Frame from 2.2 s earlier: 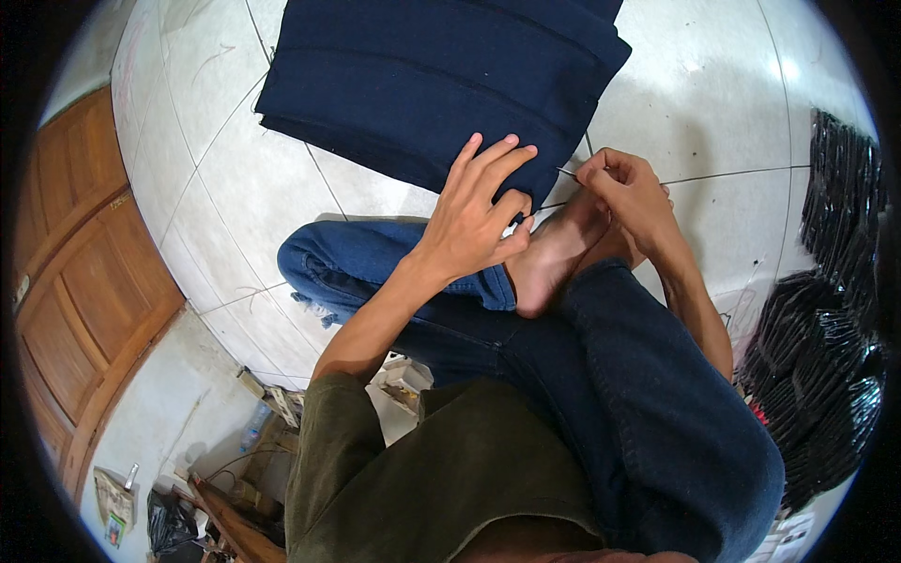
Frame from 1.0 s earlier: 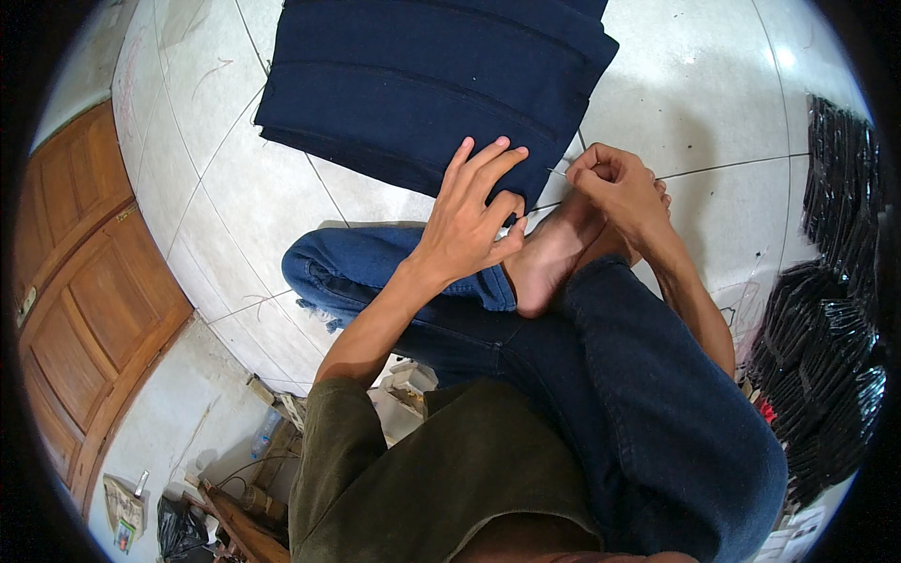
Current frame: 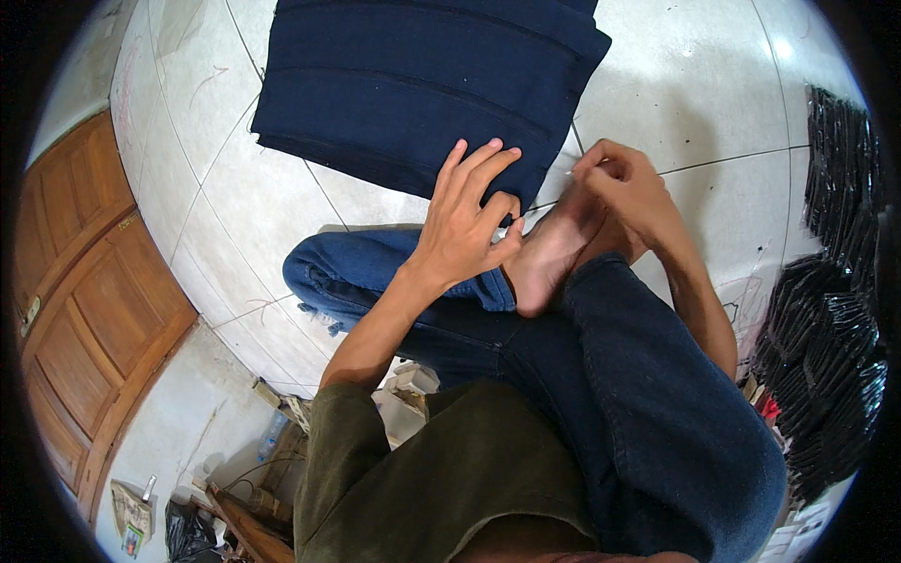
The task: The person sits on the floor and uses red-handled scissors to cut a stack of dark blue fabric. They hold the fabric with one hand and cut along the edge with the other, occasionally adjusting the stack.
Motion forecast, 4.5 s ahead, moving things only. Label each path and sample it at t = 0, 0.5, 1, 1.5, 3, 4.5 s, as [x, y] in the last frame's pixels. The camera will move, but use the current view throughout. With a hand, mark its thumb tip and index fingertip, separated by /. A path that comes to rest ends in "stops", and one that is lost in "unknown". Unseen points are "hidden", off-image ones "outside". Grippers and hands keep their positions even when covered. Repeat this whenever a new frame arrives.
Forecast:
red-handled thread scissors: [581, 172] [635, 117] [636, 103] [602, 106] [638, 102] [628, 40]
left hand: [517, 217]/[508, 211] [534, 98]/[540, 76] [566, 130]/[550, 110] [562, 134]/[554, 119] [583, 38]/[574, 9] [603, 26]/[583, 26]
right hand: [585, 170]/[582, 172] [640, 112]/[633, 117] [640, 98]/[635, 105] [605, 98]/[610, 114] [637, 93]/[635, 101] [629, 39]/[651, 54]

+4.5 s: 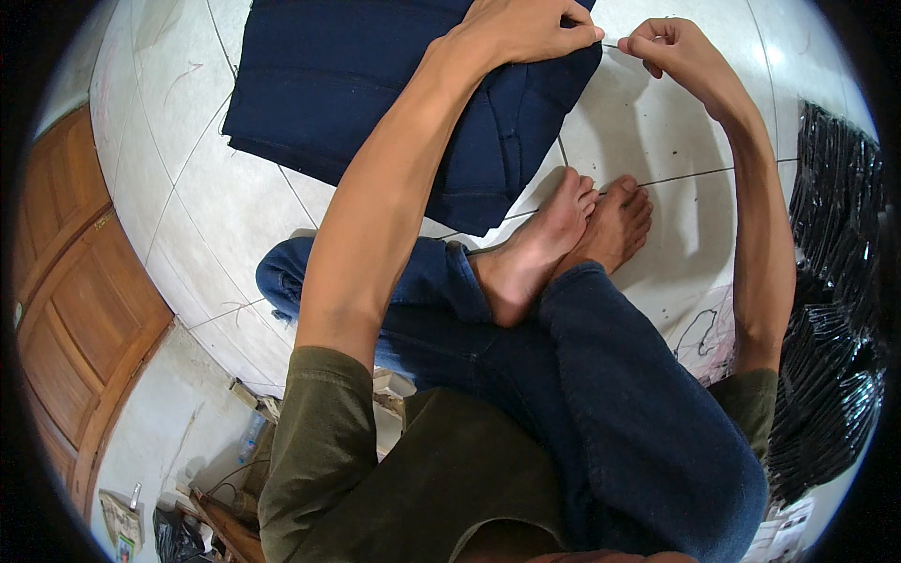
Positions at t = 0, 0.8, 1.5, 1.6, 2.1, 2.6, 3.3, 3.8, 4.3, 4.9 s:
red-handled thread scissors: [621, 46] [623, 47] [592, 121] [589, 120] [583, 121] [580, 121] [626, 135] [611, 152] [578, 192] [566, 193]
left hand: [597, 32]/[575, 29] [596, 37]/[579, 28] [604, 60]/[590, 36] stops
right hand: [622, 46]/[643, 62] [626, 46]/[638, 54] [593, 115]/[597, 129] [590, 115]/[594, 129] [586, 121]/[589, 128] [584, 120]/[588, 128] [624, 132]/[623, 142] [609, 147]/[608, 151] [561, 195]/[572, 184] [550, 196]/[561, 183]

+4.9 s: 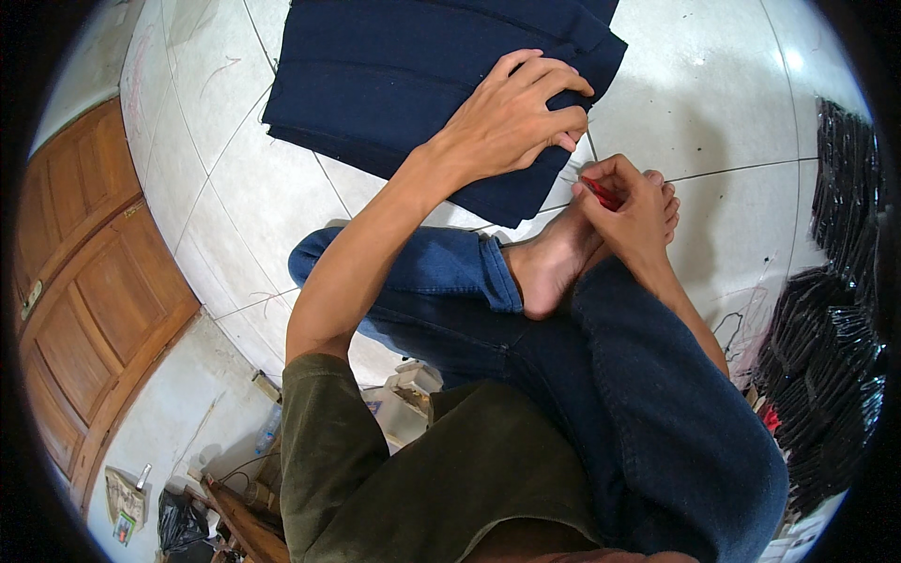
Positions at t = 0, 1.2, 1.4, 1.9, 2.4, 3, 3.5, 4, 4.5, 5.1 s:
red-handled thread scissors: [595, 189] [605, 186] [618, 174] [631, 170] [634, 170] [629, 179] [585, 165] [575, 168] [565, 169] [578, 169]
left hand: [573, 144]/[568, 128] [558, 152]/[549, 130] [550, 163]/[550, 136] [530, 182]/[547, 181] [524, 192]/[540, 190] [507, 121]/[504, 110] [516, 108]/[512, 96] [517, 107]/[514, 94] [515, 110]/[513, 95] [511, 115]/[507, 106]
right hand: [580, 190]/[591, 179] [592, 183]/[599, 177] [615, 177]/[618, 173] [633, 173]/[633, 169] [636, 170]/[636, 166] [602, 181]/[608, 154] [547, 176]/[554, 175] [582, 170]/[580, 164] [574, 172]/[570, 166] [589, 172]/[583, 169]

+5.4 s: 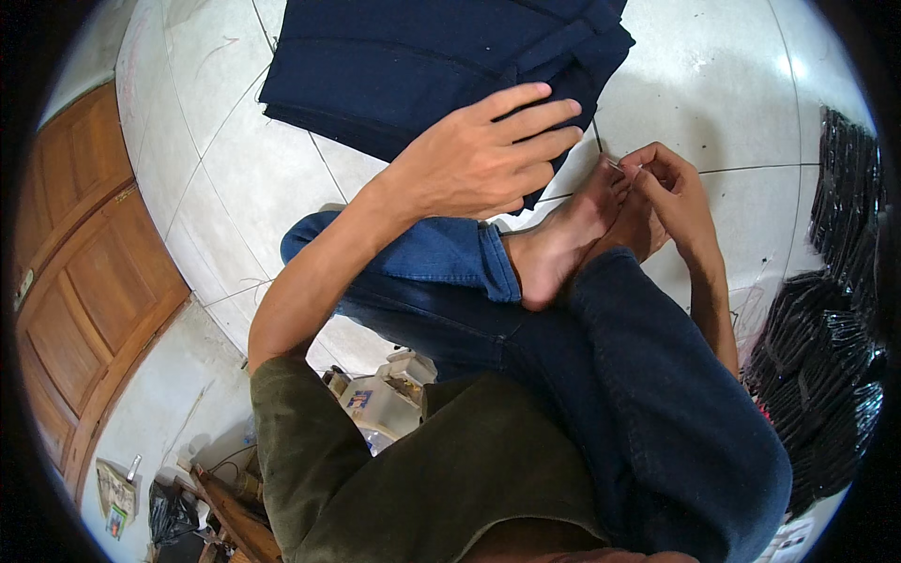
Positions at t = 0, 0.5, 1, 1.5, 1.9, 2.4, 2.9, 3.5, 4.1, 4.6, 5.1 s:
red-handled thread scissors: [621, 169] [617, 166] [598, 169] [581, 159] [587, 159] [583, 161] [580, 161] [618, 156] [642, 121] [662, 109] [663, 110]
left hand: [525, 180]/[518, 160] [541, 187]/[529, 165] [513, 204]/[531, 185] [517, 204]/[549, 173] [514, 206]/[549, 176] [514, 206]/[550, 177] [514, 206]/[550, 177] [545, 177]/[543, 138] [605, 55]/[622, 32] [598, 18]/[615, 8] outside
right hand: [629, 168]/[623, 170] [621, 169]/[615, 167] [600, 170]/[596, 171] [582, 161]/[581, 163] [594, 160]/[593, 163] [591, 162]/[593, 166] [590, 163]/[591, 163] [618, 147]/[612, 152] [647, 118]/[640, 124] [668, 105]/[662, 112] [667, 106]/[660, 113]

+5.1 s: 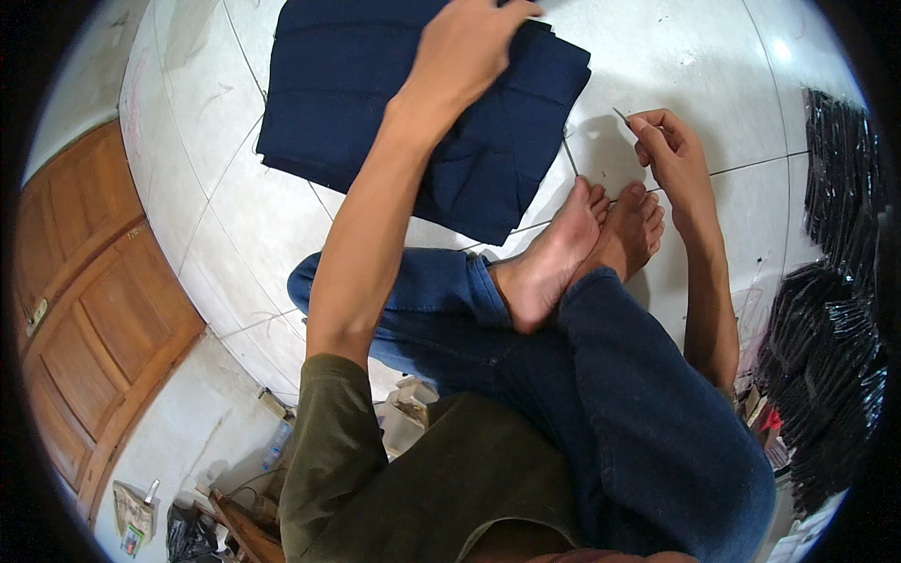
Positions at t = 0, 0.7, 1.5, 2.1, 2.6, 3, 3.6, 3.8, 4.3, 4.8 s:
red-handled thread scissors: [631, 124] [632, 149] [601, 116] [585, 109] [619, 98] [643, 119] [593, 125] [590, 120] [591, 103] [590, 99]
left hand: [504, 28]/[532, 9] [541, 199]/[506, 167] [544, 147]/[545, 134] [543, 148]/[543, 140] [525, 122]/[530, 93] [545, 79]/[536, 46] [514, 85]/[533, 69] [521, 98]/[532, 83] [529, 102]/[532, 85] [528, 102]/[532, 83]
right hand: [634, 119]/[628, 127] [632, 143]/[629, 151] [601, 109]/[604, 125] [583, 104]/[597, 121] [618, 93]/[615, 108] [644, 107]/[635, 120] [598, 98]/[582, 123] [593, 96]/[578, 117] [589, 83]/[578, 105] [585, 79]/[578, 100]

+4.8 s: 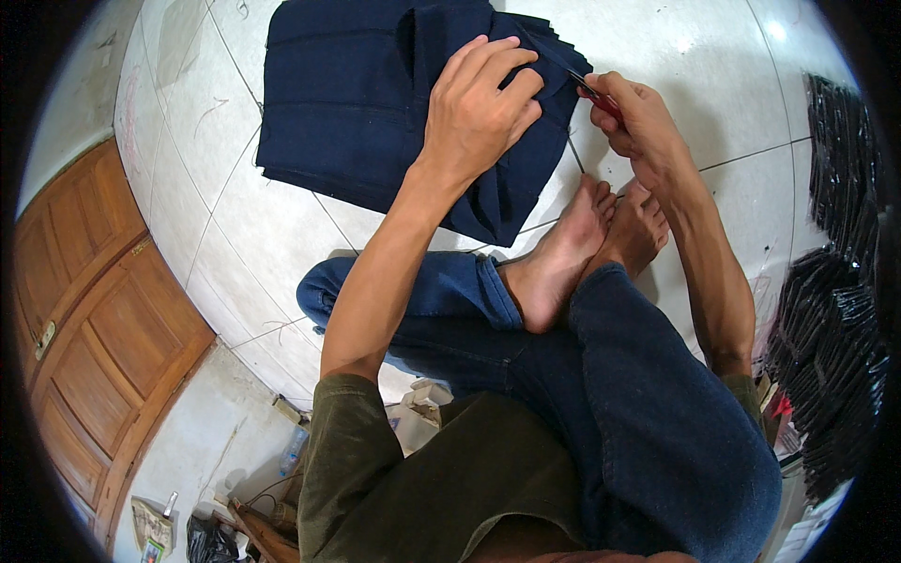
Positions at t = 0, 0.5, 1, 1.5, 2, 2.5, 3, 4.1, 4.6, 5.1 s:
red-handled thread scissors: [595, 96] [594, 98] [596, 102] [591, 95] [593, 90] [618, 129] [578, 130] [579, 129] [576, 130] [634, 140]
left hand: [532, 101]/[535, 82] [529, 99]/[531, 83] [536, 101]/[536, 82] [534, 100]/[536, 79] [529, 96]/[531, 82] [564, 71]/[555, 48] [568, 70]/[555, 50] [569, 70]/[555, 52] [569, 71]/[555, 51] [521, 168]/[552, 155]
right hand: [589, 75]/[582, 97] [590, 74]/[581, 99] [593, 80]/[588, 106] [590, 77]/[579, 97] [594, 74]/[582, 91] [613, 125]/[614, 135] [579, 128]/[589, 139] [579, 126]/[584, 137] [576, 129]/[584, 139] [634, 135]/[630, 144]

